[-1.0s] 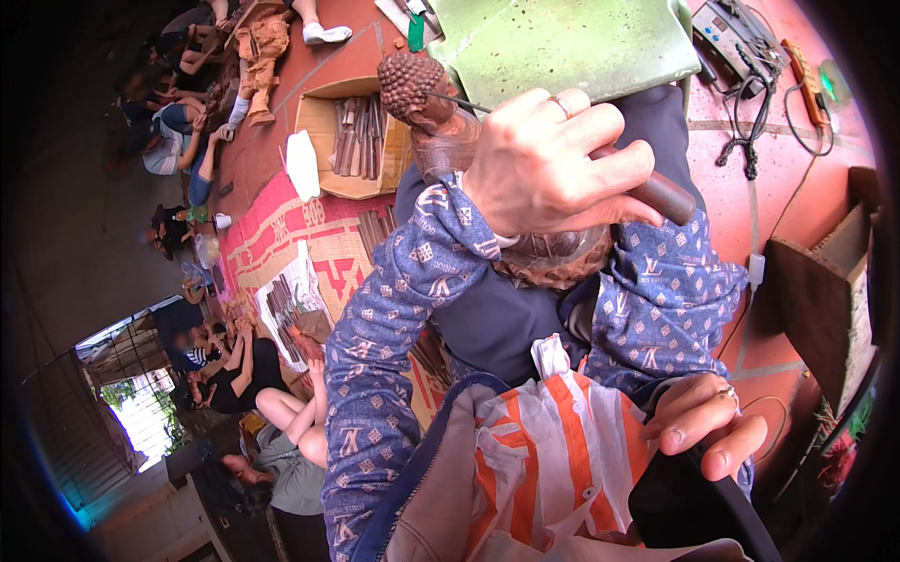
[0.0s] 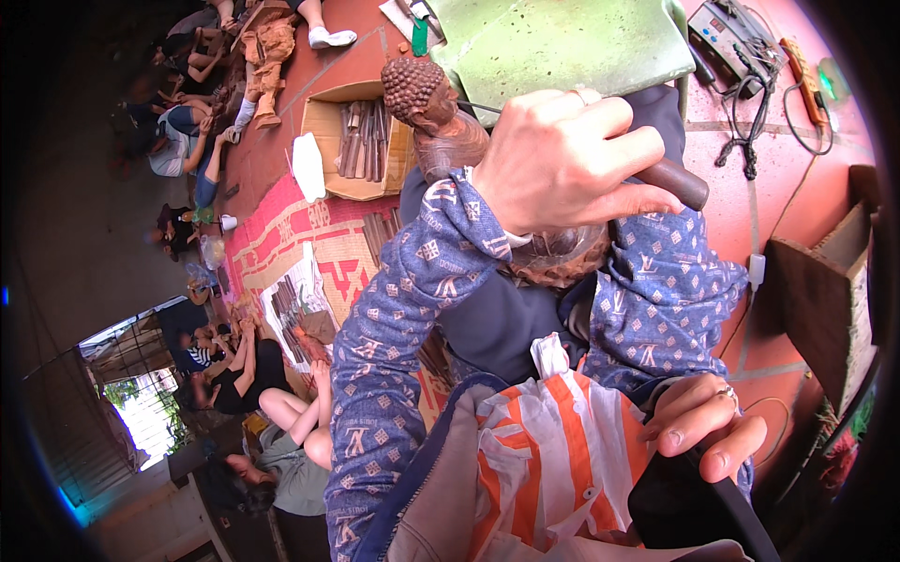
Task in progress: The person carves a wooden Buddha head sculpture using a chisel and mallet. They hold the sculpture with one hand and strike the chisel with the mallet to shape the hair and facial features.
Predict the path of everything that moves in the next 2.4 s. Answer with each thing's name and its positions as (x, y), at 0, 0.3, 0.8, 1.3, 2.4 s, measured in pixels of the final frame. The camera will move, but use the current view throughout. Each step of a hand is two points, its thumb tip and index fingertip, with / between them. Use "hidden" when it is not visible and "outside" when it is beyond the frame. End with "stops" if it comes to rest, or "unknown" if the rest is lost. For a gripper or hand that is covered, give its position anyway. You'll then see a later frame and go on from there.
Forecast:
carving chisel with dark wooden handle: (650, 169) (639, 159) (640, 162) (630, 191) (499, 38)
left hand: (655, 208)/(634, 153) (639, 197)/(622, 140) (638, 199)/(621, 137) (649, 247)/(599, 169) (456, 100)/(481, 15)
right hand: (703, 500)/(705, 474) (702, 501)/(708, 470) (706, 496)/(707, 467) (700, 496)/(704, 470) (667, 514)/(655, 489)

